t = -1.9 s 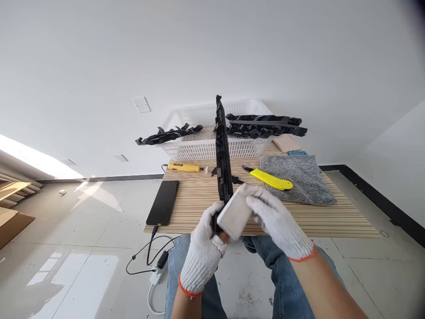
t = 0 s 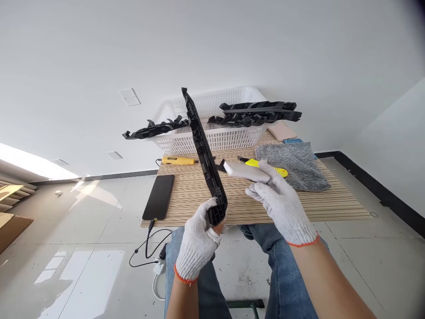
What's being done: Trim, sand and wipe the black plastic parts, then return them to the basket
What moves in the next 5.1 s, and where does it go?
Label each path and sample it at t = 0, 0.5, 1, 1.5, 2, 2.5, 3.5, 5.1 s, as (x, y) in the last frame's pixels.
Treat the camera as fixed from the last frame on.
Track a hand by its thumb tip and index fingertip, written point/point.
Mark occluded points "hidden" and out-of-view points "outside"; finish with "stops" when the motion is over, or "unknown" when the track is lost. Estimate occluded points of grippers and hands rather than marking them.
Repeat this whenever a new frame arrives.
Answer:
long black plastic trim part: (204, 155) (202, 153) (200, 156) (203, 155) (205, 153) (206, 152) (204, 153) (211, 147)
white and gray sanding sponge: (246, 172) (220, 210) (236, 187) (235, 197) (229, 198) (231, 198) (240, 185) (229, 190)
left hand: (225, 216)/(220, 202) (223, 220)/(219, 201) (223, 216)/(217, 202) (222, 218)/(218, 204) (220, 219)/(217, 204) (221, 219)/(218, 204) (222, 215)/(215, 204) (219, 199)/(212, 211)
right hand: (253, 181)/(253, 168) (232, 203)/(229, 190) (250, 183)/(248, 182) (235, 192)/(239, 197) (231, 190)/(233, 195) (232, 191)/(238, 197) (245, 184)/(243, 180) (228, 190)/(230, 194)

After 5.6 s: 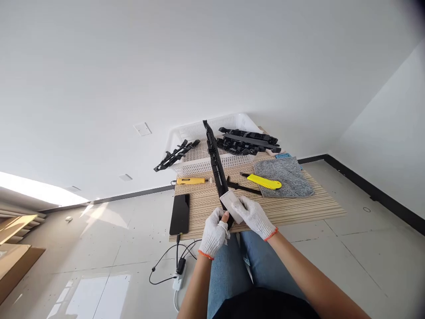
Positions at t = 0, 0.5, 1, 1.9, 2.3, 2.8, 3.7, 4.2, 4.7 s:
long black plastic trim part: (216, 168) (218, 171) (220, 173) (210, 171) (212, 171) (209, 172) (211, 172) (212, 176) (212, 177)
white and gray sanding sponge: (234, 206) (236, 210) (239, 207) (237, 210) (234, 210) (232, 206) (230, 200) (234, 215) (229, 204)
right hand: (232, 202)/(239, 211) (237, 203)/(243, 211) (237, 203)/(242, 213) (235, 206)/(241, 214) (233, 206)/(239, 214) (232, 203)/(239, 213) (231, 198)/(236, 207) (232, 211)/(242, 220) (227, 202)/(232, 209)

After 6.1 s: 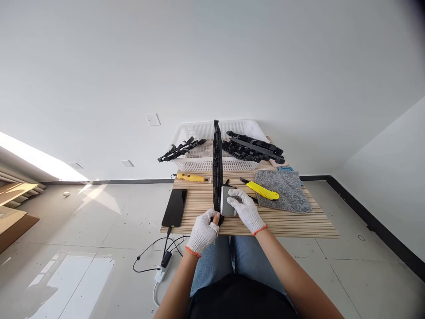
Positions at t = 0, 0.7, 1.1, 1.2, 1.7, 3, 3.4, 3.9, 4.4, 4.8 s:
long black plastic trim part: (217, 170) (214, 169) (215, 170) (215, 171) (215, 171) (220, 177) (220, 174) (226, 174) (225, 172) (216, 172)
white and gray sanding sponge: (228, 201) (226, 209) (228, 212) (230, 221) (238, 213) (238, 194) (219, 183) stops
black caliper: (253, 199) (253, 199) (253, 199) (253, 199) (253, 199) (253, 199) (253, 199) (234, 192) (230, 193) (227, 193)
right hand: (227, 198)/(227, 195) (226, 206)/(226, 203) (227, 209)/(225, 206) (229, 218)/(226, 214) (238, 217)/(234, 200) (239, 201)/(237, 188) (231, 208)/(225, 203) (234, 194)/(235, 189) (229, 201)/(233, 202) (230, 193)/(234, 192)

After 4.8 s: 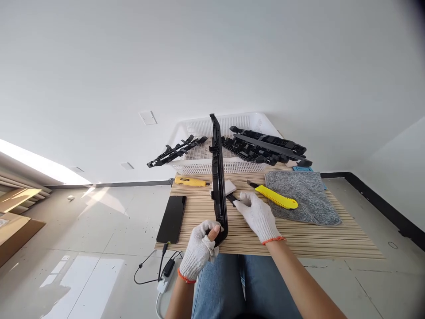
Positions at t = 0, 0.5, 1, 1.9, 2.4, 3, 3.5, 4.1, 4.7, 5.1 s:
long black plastic trim part: (218, 177) (214, 179) (215, 180) (212, 177) (212, 184) (219, 193) (230, 201) (229, 157) (156, 206) (150, 210)
black caliper: (233, 200) (230, 200) (233, 194) (245, 222) (238, 215) stops
yellow corded rotary tool: (191, 182) (191, 182) (191, 182) (191, 182) (191, 182) (191, 182) (191, 182) (172, 195) (6, 269) (80, 222)
left hand: (221, 223)/(219, 235) (217, 222)/(214, 237) (216, 224)/(214, 237) (226, 238)/(220, 225) (223, 241)/(225, 237) (188, 217)/(202, 207) (186, 188)/(185, 178) (158, 206)/(162, 192) (27, 285)/(4, 265) (81, 248)/(73, 224)
right hand: (237, 201)/(241, 198) (230, 204)/(231, 190) (231, 202)/(227, 189) (226, 197)/(232, 199) (210, 238)/(220, 212) (227, 248)/(221, 229) (229, 251)/(220, 241) (278, 280)/(258, 252) (188, 213)/(194, 213) (175, 210)/(182, 212)

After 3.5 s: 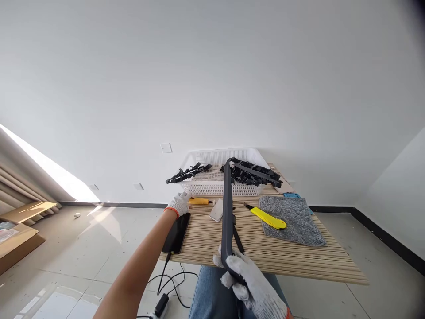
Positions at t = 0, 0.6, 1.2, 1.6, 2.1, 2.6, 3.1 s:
long black plastic trim part: (228, 214) (225, 176) (171, 212) (166, 214) (167, 208) (166, 193) (161, 202)
yellow corded rotary tool: (197, 201) (180, 210) (57, 249) (107, 223) (118, 217) (111, 211) (121, 210)
left hand: (191, 206)/(191, 198) (167, 218)/(172, 206) (62, 268)/(52, 248) (101, 247)/(100, 225) (112, 237)/(115, 217) (111, 228)/(106, 211) (120, 227)/(117, 209)
right hand: (224, 255)/(218, 252) (255, 262)/(245, 251) (194, 219)/(198, 223) (185, 215)/(189, 220) (185, 208)/(187, 213) (192, 193)/(191, 191) (184, 204)/(184, 201)

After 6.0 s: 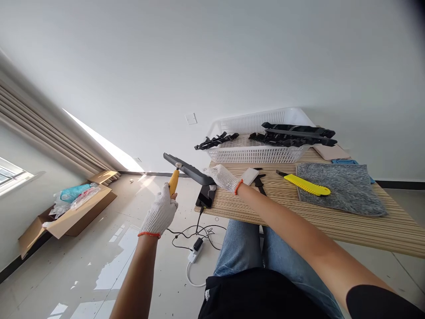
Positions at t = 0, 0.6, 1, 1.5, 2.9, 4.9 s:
long black plastic trim part: hidden (197, 183) (207, 191) (215, 169) (248, 204) (291, 212)
yellow corded rotary tool: (173, 183) (155, 178) (153, 176) (198, 173) (224, 164) (224, 164)
gray cloth: (339, 188) (339, 188) (339, 188) (339, 188) (339, 188) (353, 207)
left hand: (173, 198)/(172, 187) (160, 184)/(157, 184) (157, 182)/(157, 187) (194, 177)/(194, 174) (206, 202)/(191, 203) (252, 197)/(243, 211)

